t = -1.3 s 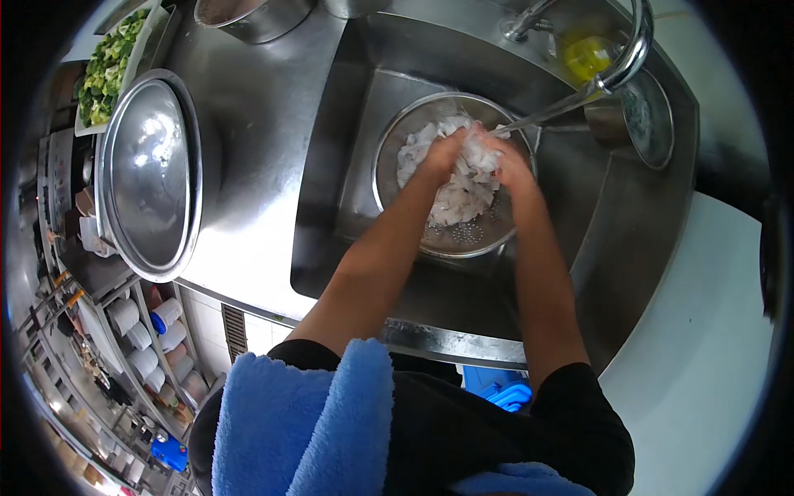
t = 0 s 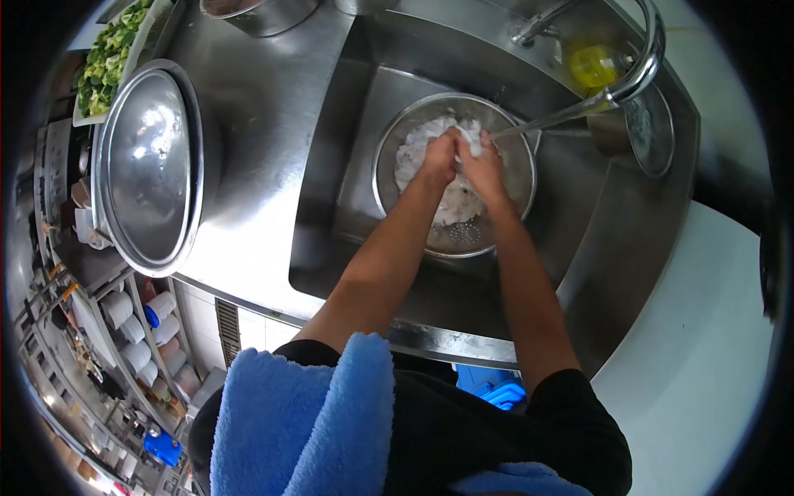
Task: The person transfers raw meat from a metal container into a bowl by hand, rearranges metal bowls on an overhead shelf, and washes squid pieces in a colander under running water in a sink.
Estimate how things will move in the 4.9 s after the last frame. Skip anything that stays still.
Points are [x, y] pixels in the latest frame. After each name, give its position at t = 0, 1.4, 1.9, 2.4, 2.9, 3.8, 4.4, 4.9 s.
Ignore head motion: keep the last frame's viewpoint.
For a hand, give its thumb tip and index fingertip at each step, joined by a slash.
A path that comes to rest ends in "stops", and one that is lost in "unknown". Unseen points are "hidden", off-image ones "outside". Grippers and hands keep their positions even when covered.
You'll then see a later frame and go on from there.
left hand: [457, 130]/[467, 130] [459, 135]/[454, 141] [475, 157]/[475, 150] [440, 139]/[456, 145] [462, 147]/[472, 149] [456, 140]/[436, 143] [441, 173]/[432, 148] [441, 174]/[432, 169]
right hand: [461, 140]/[479, 129] [468, 138]/[479, 131] [480, 121]/[469, 136] [445, 157]/[450, 143] [467, 121]/[474, 128] [462, 145]/[472, 157] [454, 162]/[456, 152] [460, 157]/[465, 149]

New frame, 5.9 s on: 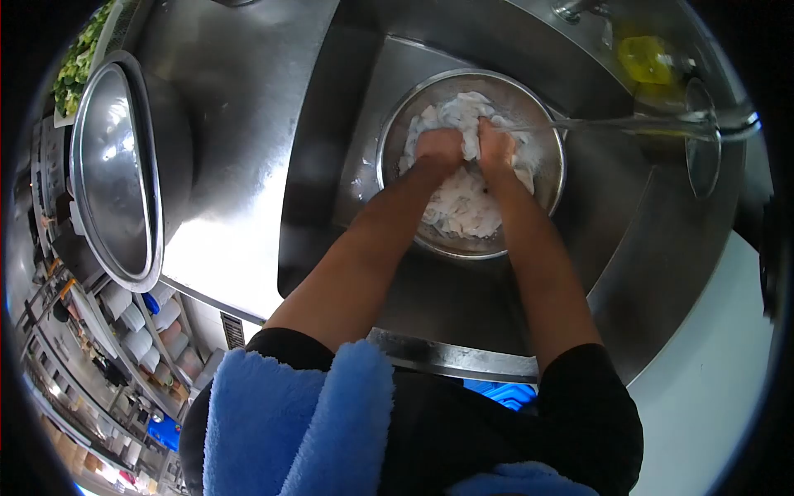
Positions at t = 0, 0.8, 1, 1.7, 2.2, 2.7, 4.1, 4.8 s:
left hand: [457, 152]/[454, 149] [447, 167]/[446, 136] [453, 160]/[453, 148] [454, 186]/[442, 154] [447, 158]/[447, 154] [455, 156]/[448, 152] [457, 156]/[451, 149] [445, 163]/[456, 149]
right hand: [476, 136]/[484, 126] [466, 151]/[466, 142] [474, 144]/[474, 142] [471, 184]/[482, 146] [471, 160]/[473, 156] [480, 144]/[486, 133] [473, 150]/[480, 152] [457, 160]/[482, 150]

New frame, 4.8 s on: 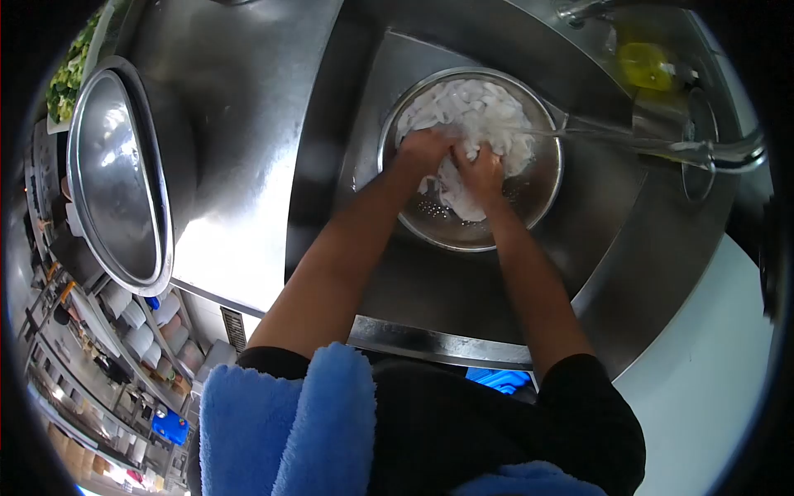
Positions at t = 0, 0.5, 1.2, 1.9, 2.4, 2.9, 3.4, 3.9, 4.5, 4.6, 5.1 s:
left hand: [445, 158]/[456, 144] [465, 121]/[470, 108] [453, 169]/[449, 121] [454, 166]/[448, 124] [460, 161]/[441, 131] [449, 172]/[448, 142] [457, 173]/[443, 148] [463, 174]/[445, 156] [452, 178]/[437, 152] [450, 174]/[439, 156] [446, 175]/[443, 159]
right hand: [456, 154]/[480, 145] [479, 129]/[487, 132] [465, 154]/[472, 106] [460, 148]/[492, 158] [456, 138]/[492, 122] [483, 161]/[483, 143] [465, 129]/[493, 116] [471, 117]/[484, 113] [476, 122]/[486, 119] [477, 132]/[491, 122] [467, 139]/[478, 131]

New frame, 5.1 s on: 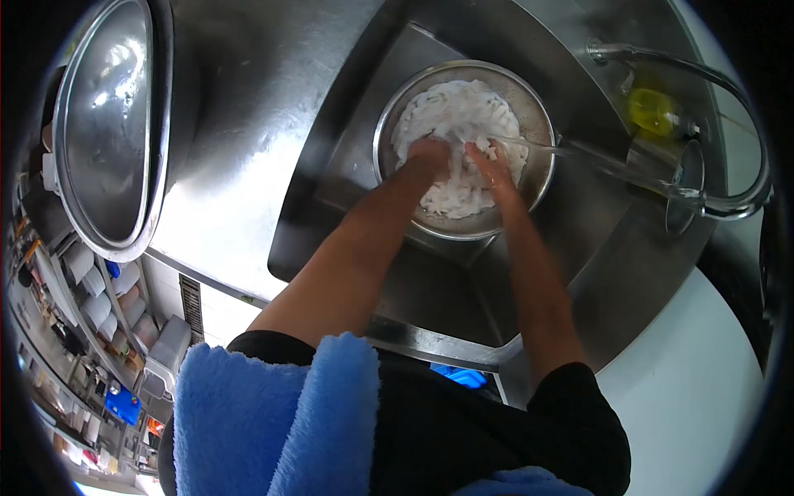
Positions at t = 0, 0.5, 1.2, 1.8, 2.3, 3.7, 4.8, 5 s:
left hand: [440, 175]/[438, 159] [439, 178]/[436, 162] [444, 176]/[439, 160] [442, 171]/[439, 157] [446, 177]/[439, 165] [479, 172]/[462, 139] [478, 134]/[472, 130] [481, 133]/[478, 128]
right hand: [470, 144]/[478, 139] [466, 127]/[483, 130] [480, 122]/[483, 129] [466, 145]/[476, 128] [493, 135]/[483, 133] [495, 133]/[491, 126] [511, 120]/[510, 121] [487, 126]/[513, 125]

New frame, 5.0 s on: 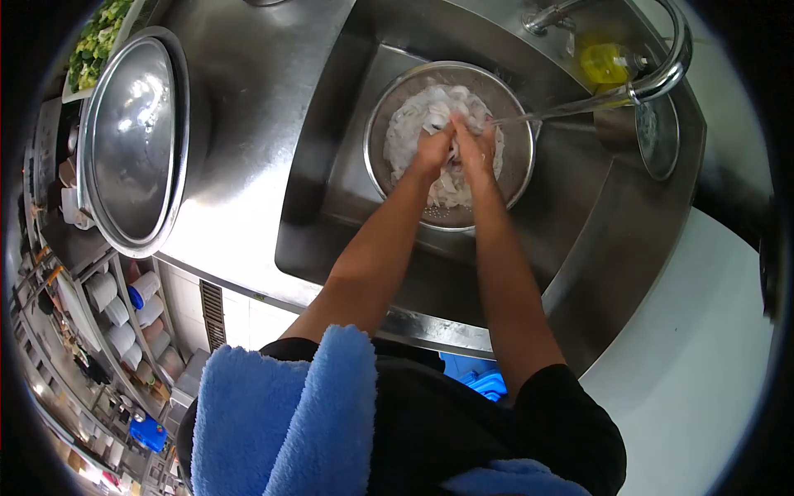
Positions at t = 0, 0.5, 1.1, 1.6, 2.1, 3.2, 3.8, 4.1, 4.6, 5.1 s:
left hand: [456, 127]/[454, 124] [445, 116]/[453, 125] [445, 121]/[454, 127] [444, 128]/[435, 127] [442, 149]/[437, 153] [442, 127]/[423, 102] [449, 131]/[435, 120] [444, 129]/[419, 117] [442, 144]/[428, 125] [472, 106]/[470, 117]
right hand: [457, 118]/[484, 114] [458, 124]/[473, 117] [469, 123]/[465, 123] [456, 117]/[469, 117] [436, 132]/[455, 131] [459, 135]/[463, 119] [457, 133]/[467, 131] [436, 177]/[449, 151] [447, 137]/[458, 128] [468, 129]/[476, 100]

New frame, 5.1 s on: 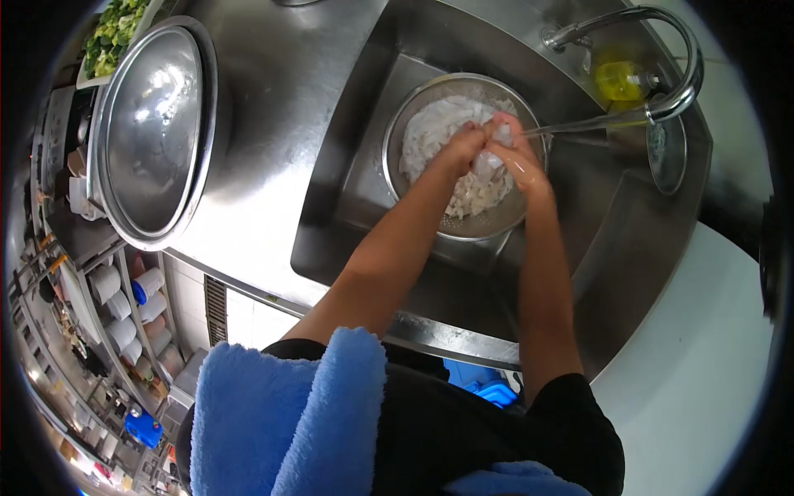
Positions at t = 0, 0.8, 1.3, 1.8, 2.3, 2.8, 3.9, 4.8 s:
left hand: [490, 118]/[487, 129] [497, 130]/[491, 124] [481, 124]/[476, 121] [469, 126]/[477, 135] [481, 134]/[481, 133] [480, 120]/[475, 125] [472, 130]/[464, 131] [473, 128]/[466, 135]
right hand: [486, 140]/[494, 113] [503, 114]/[494, 120] [510, 125]/[496, 122] [475, 130]/[485, 124] [503, 118]/[490, 124] [488, 138]/[468, 146] [481, 131]/[468, 135] [489, 121]/[472, 137]

